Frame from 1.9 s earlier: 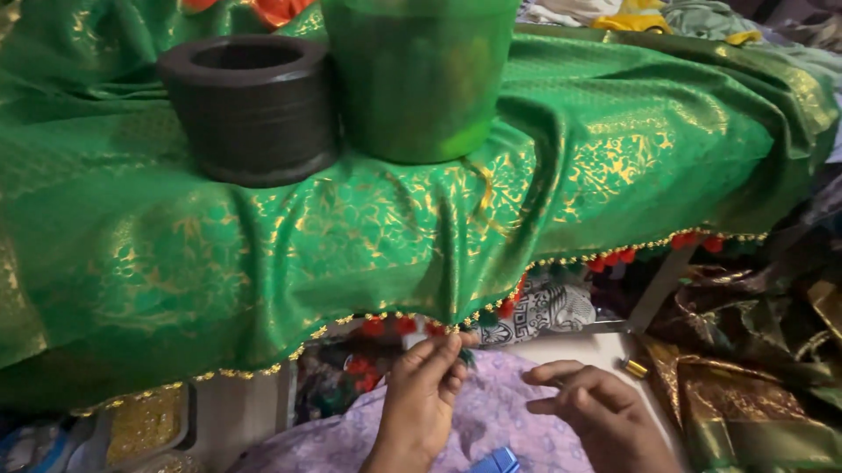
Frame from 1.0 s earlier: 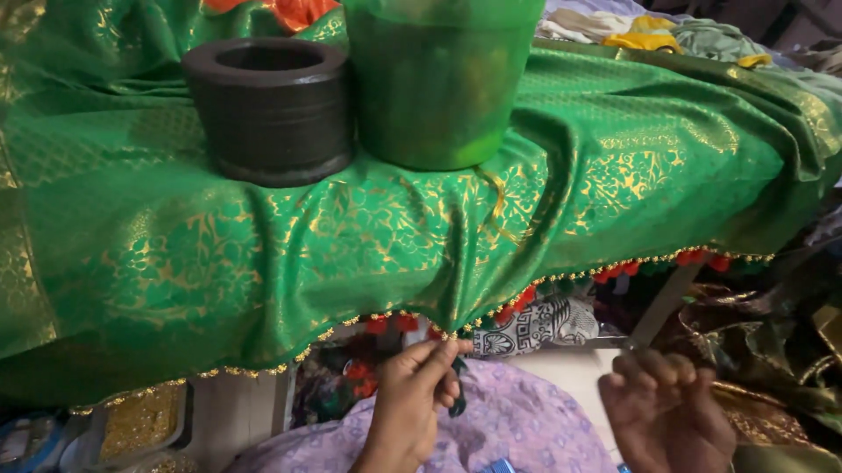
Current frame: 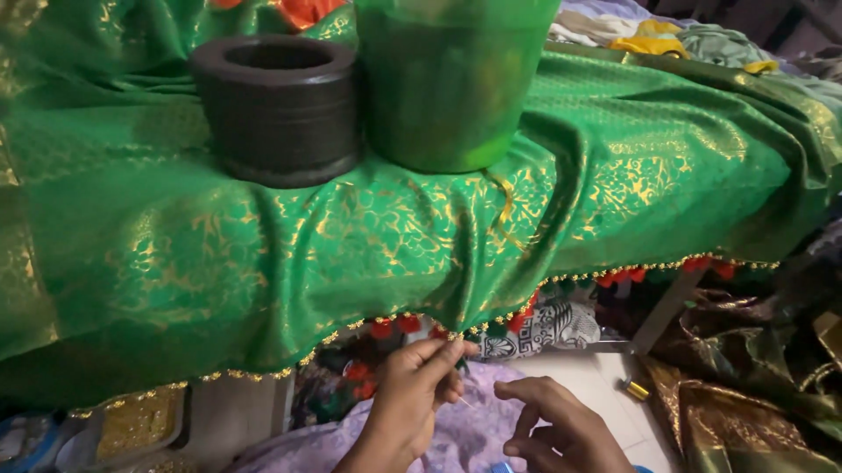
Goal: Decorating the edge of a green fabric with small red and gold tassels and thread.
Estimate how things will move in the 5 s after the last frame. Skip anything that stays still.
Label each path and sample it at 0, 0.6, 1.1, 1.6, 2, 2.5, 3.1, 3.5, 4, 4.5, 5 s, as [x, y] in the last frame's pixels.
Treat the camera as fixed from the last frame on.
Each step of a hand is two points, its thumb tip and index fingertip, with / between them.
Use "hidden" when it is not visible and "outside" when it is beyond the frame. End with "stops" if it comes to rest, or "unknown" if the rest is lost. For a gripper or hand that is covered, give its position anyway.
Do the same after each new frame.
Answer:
dark green thread bundle: [462, 369] [458, 368] [448, 402] [442, 399] [437, 396] [432, 394] [429, 392] [427, 391] [431, 394] [435, 398] [454, 386]
left hand: [455, 344]/[472, 352] [452, 342]/[467, 355] [472, 364]/[474, 368] [448, 354]/[448, 345] [438, 362]/[439, 337] [447, 352]/[451, 345] [439, 358]/[433, 346] [432, 351]/[434, 338] [434, 360]/[437, 350] [448, 363]/[448, 358] [432, 350]/[440, 362]
right hand: [509, 449]/[497, 384] [587, 413]/[570, 371] [500, 360]/[498, 352] [429, 364]/[409, 356] [446, 334]/[433, 320] [474, 352]/[469, 336] [430, 340]/[428, 341] [442, 373]/[434, 351] [429, 353]/[419, 343] [464, 357]/[463, 354] [467, 354]/[465, 360]

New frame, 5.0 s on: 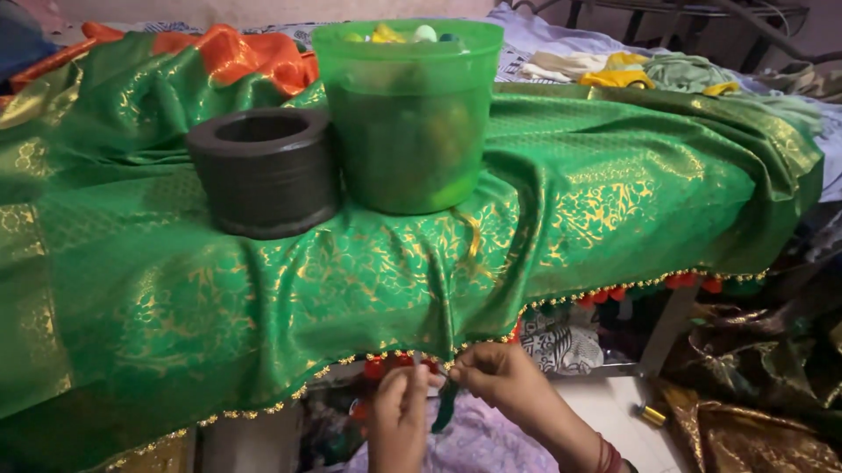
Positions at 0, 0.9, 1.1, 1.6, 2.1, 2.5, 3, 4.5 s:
dark green thread bundle: [446, 405] [457, 374] [457, 376] [457, 423] [450, 386] [451, 384] [458, 417] [454, 426]
left hand: [424, 371]/[433, 383] [457, 390]/[450, 386] [457, 391]/[451, 381] [444, 396]/[444, 393] [450, 401]/[443, 400] [456, 416]/[456, 401] [430, 392]/[435, 374] [434, 390]/[433, 379]
right hand: [456, 373]/[456, 379] [469, 381]/[472, 376] [479, 386]/[471, 380] [461, 403]/[446, 379] [464, 380]/[465, 376] [461, 394]/[463, 397] [477, 392]/[470, 384] [449, 391]/[449, 377]

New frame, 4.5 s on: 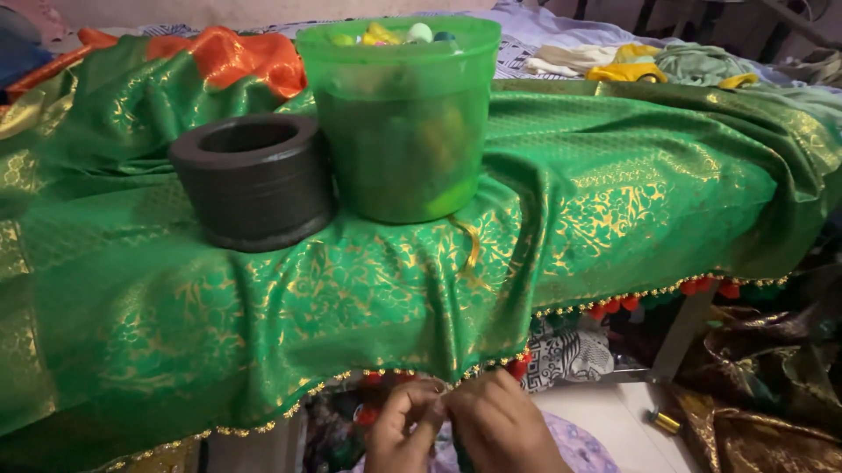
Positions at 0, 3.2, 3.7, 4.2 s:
dark green thread bundle: [459, 444] [449, 446] [440, 391] [450, 446]
left hand: [440, 404]/[438, 393] [426, 410]/[427, 409] [418, 395]/[418, 394] [407, 377]/[441, 383]

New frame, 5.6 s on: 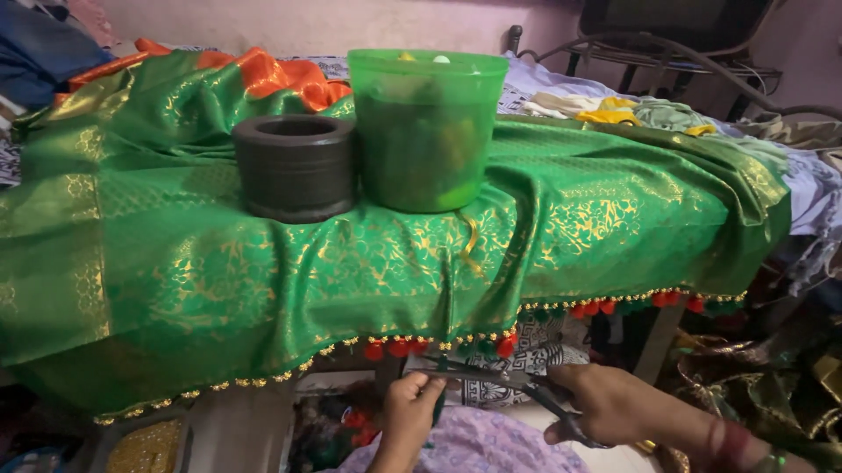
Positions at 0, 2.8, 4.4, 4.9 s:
black-handled scissors: [516, 381] hidden outside outside
dark green thread bundle: [435, 407] hidden outside outside
left hand: [441, 380]/[443, 389] outside outside outside
right hand: [547, 440]/[555, 395] [387, 397]/[393, 386] outside unknown

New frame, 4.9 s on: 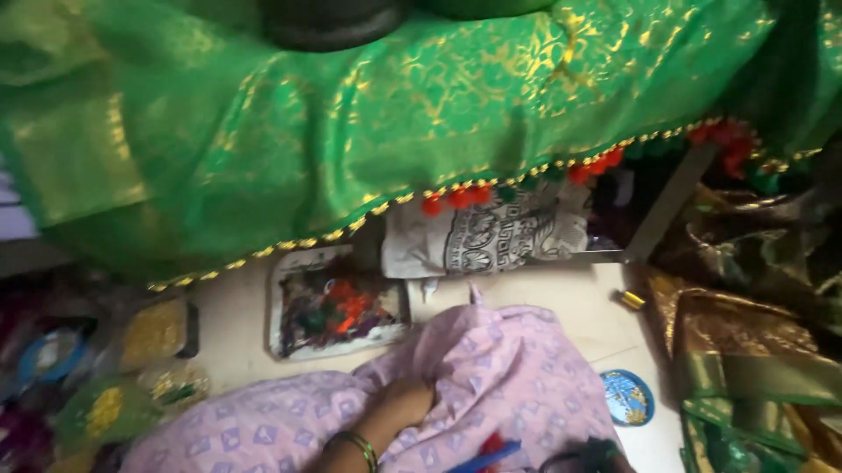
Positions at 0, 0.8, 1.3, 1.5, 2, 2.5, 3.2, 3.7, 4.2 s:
green saree with gold pattern: [408, 112] [408, 112] [408, 112] [408, 112] [408, 112] [406, 137] [460, 104] [443, 113] [443, 113]
black stone mortar: [334, 21] [334, 21] [334, 21] [334, 21] [334, 21] [435, 23] [186, 19] [135, 12] [135, 12]
dark green thread bundle: [580, 420] [463, 345] [428, 363] [435, 379] [510, 223] [443, 58] [216, 8] [442, 223] [546, 321]
left hand: [431, 393]/[422, 398] [401, 374]/[409, 347] [407, 364]/[413, 340] [428, 380]/[424, 348] [94, 132]/[40, 117] [119, 18]/[83, 24] [81, 3]/outside [462, 349]/[465, 325] [443, 373]/[436, 352]

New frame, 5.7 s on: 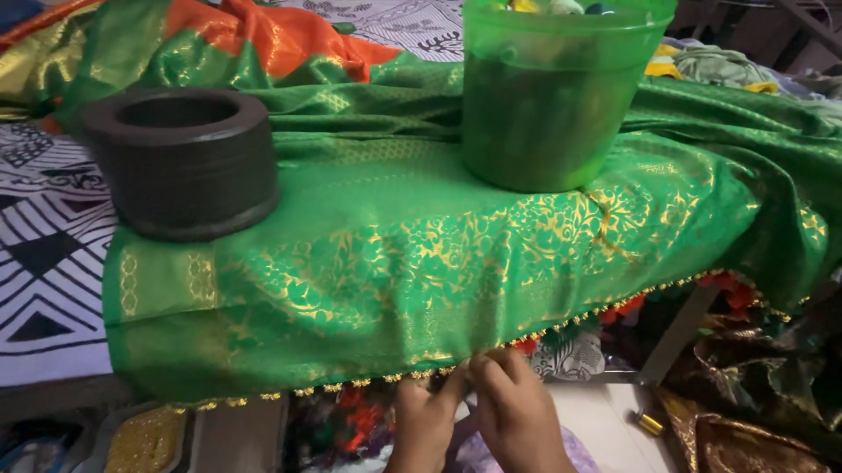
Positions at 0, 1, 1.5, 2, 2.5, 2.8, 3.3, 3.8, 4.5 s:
dark green thread bundle: hidden [485, 371] [508, 427] [459, 397] [456, 387] [466, 441] [472, 406] [461, 399] [462, 389]
blue plastic comb: hidden hidden hidden hidden hidden outside outside outside [546, 396]
left hand: [467, 365]/[464, 355] [460, 359]/[480, 358] [461, 394]/[463, 377] [455, 392]/[467, 392] [441, 389]/[444, 379] [470, 392]/[477, 398] [480, 381]/[488, 389] [465, 366]/[472, 375] [464, 370]/[472, 379]
right hand: [479, 383]/[473, 366] [564, 344]/[579, 317] [595, 461]/[592, 452] unknown

